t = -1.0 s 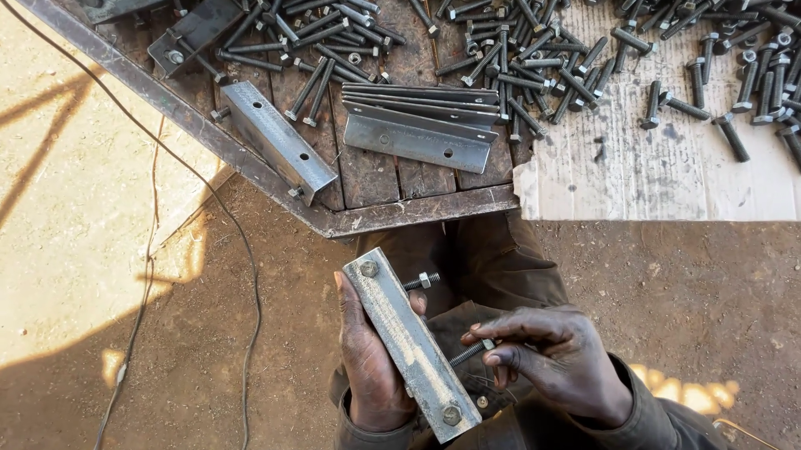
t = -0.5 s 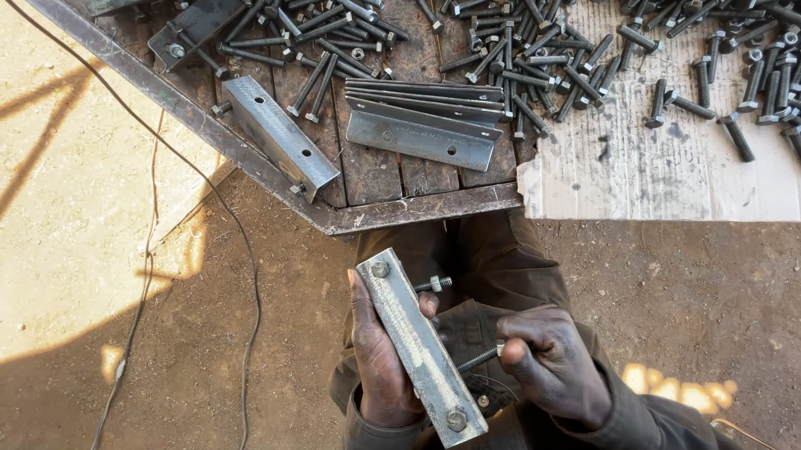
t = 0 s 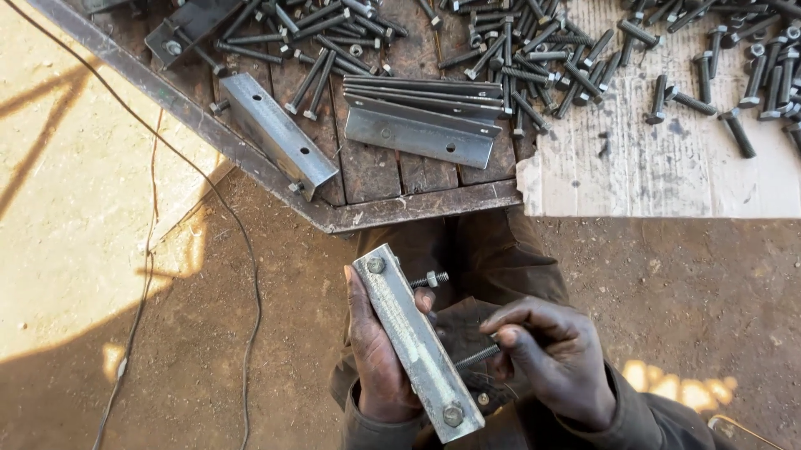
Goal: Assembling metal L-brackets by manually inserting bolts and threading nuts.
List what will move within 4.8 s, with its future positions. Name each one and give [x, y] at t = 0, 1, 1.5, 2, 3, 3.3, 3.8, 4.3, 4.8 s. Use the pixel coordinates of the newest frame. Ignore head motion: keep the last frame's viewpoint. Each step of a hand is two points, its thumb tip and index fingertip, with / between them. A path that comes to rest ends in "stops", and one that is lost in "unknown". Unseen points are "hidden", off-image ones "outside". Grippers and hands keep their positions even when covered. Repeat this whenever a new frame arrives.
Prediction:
metal L-bracket with bolts fitted: [417, 344] [415, 340] [416, 339] [421, 339] [419, 341] [414, 342] [396, 330] [378, 316] outside
steel hex nut: [503, 342] [495, 338] [497, 341] [501, 338] [488, 347] [481, 350] [480, 352] [451, 332] hidden
left hand: [344, 273]/[402, 282] [340, 274]/[403, 293] [341, 272]/[400, 291] [350, 269]/[405, 287] [351, 271]/[405, 276] [344, 272]/[400, 284] [338, 274]/[393, 279] [318, 262]/[375, 267] outside
right hand: [500, 328]/[486, 331] [480, 367]/[484, 334] [495, 356]/[482, 323] [513, 371]/[486, 289] [495, 338]/[499, 289] [491, 372]/[484, 285] [491, 362]/[472, 332] [482, 325]/[469, 307] [439, 271]/[439, 282]

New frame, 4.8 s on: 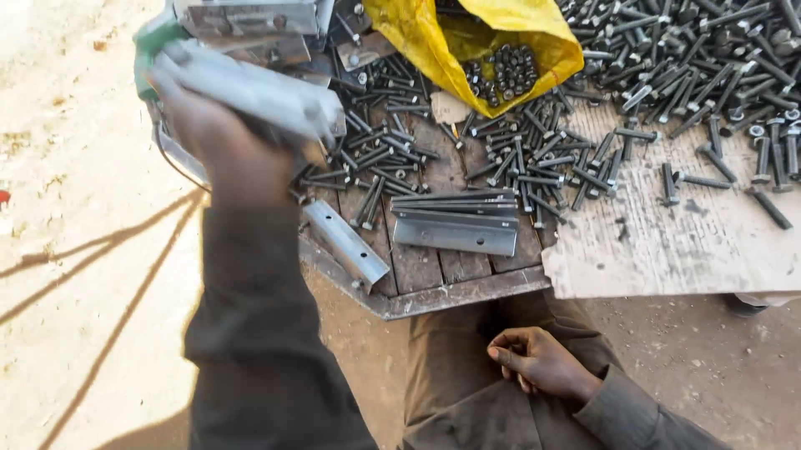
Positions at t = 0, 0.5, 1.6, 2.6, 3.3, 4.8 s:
metal L-bracket with bolts fitted: [250, 90] [247, 57] [247, 57] hidden hidden hidden
bluish metal L-bracket with two holes: [345, 245] [345, 245] [385, 355] [434, 389] [493, 388] [455, 377]
handful of hex bolts: hidden hidden hidden [476, 200] [494, 320] [517, 399]
left hand: [149, 72]/[211, 52] [299, 124]/[283, 135] [389, 354]/[381, 348] [441, 374]/[435, 364] [495, 367]/[488, 352] [457, 360]/[449, 353]
right hand: [488, 350]/[490, 360] [500, 337]/[497, 345] [449, 271]/[443, 259] [494, 221]/[461, 209] [493, 342]/[480, 335] [488, 413]/[483, 406]

